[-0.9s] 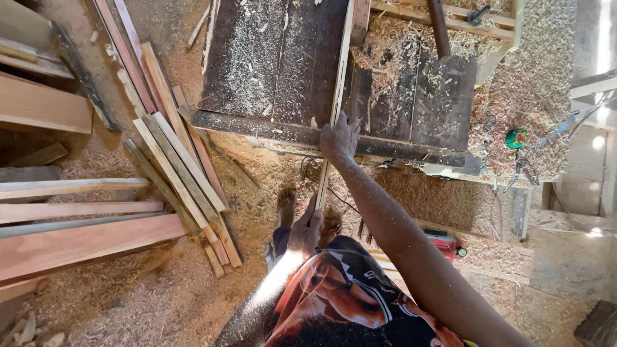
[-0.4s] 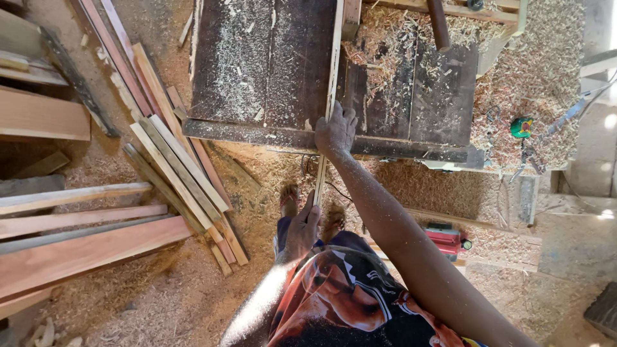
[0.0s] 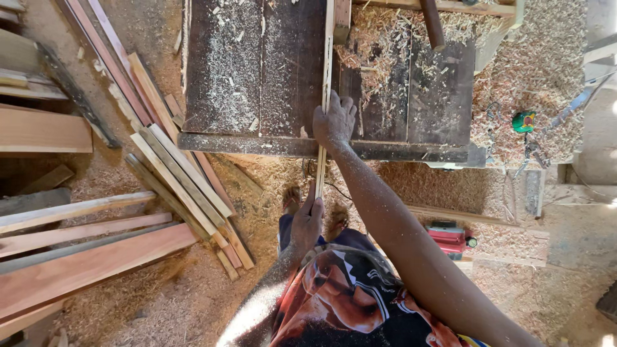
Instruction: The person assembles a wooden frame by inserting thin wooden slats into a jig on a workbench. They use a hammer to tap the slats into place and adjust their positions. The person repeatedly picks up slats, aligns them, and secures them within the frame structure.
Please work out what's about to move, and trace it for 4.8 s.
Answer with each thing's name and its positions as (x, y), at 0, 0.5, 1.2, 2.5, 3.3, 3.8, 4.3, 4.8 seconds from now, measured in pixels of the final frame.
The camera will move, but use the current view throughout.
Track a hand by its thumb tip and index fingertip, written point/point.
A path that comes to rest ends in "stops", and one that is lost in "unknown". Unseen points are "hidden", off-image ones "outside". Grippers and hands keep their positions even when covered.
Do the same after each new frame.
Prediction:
thin pale wooden slat: (325, 85) (325, 76) (325, 60) (295, 150) (303, 146) (326, 120) (330, 96) (331, 59)
thin pale wooden slat: (329, 85) (328, 77) (328, 62) (333, 153) (385, 129) (398, 96) (400, 87) (400, 87)
left hand: (318, 201)/(311, 184) (322, 180)/(315, 164) (329, 160)/(314, 142) (281, 248)/(293, 251) (301, 251)/(304, 242) (314, 230)/(310, 214) (323, 208)/(314, 188) (324, 155)/(316, 129)
right hand: (320, 110)/(335, 92) (319, 118)/(337, 89) (319, 89)/(332, 79) (333, 215)/(332, 212) (383, 177)/(390, 154) (370, 137)/(401, 113) (322, 117)/(335, 104) (322, 92)/(334, 87)

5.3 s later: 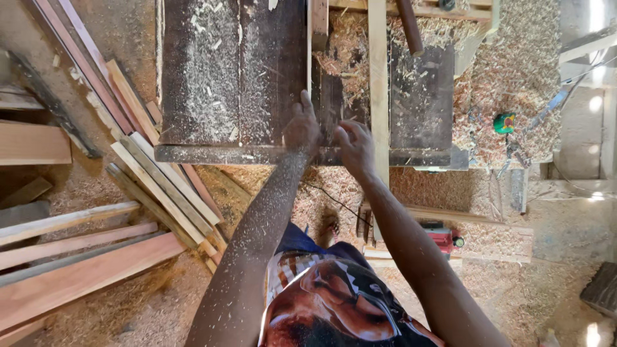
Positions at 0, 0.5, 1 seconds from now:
thin pale wooden slat: (309, 46) (310, 42) (310, 2)
left hand: (315, 103)/(296, 86) (316, 114)/(302, 84) (314, 76)/(301, 38)
right hand: (339, 130)/(341, 125) (338, 144)/(346, 130) (338, 122)/(345, 108)

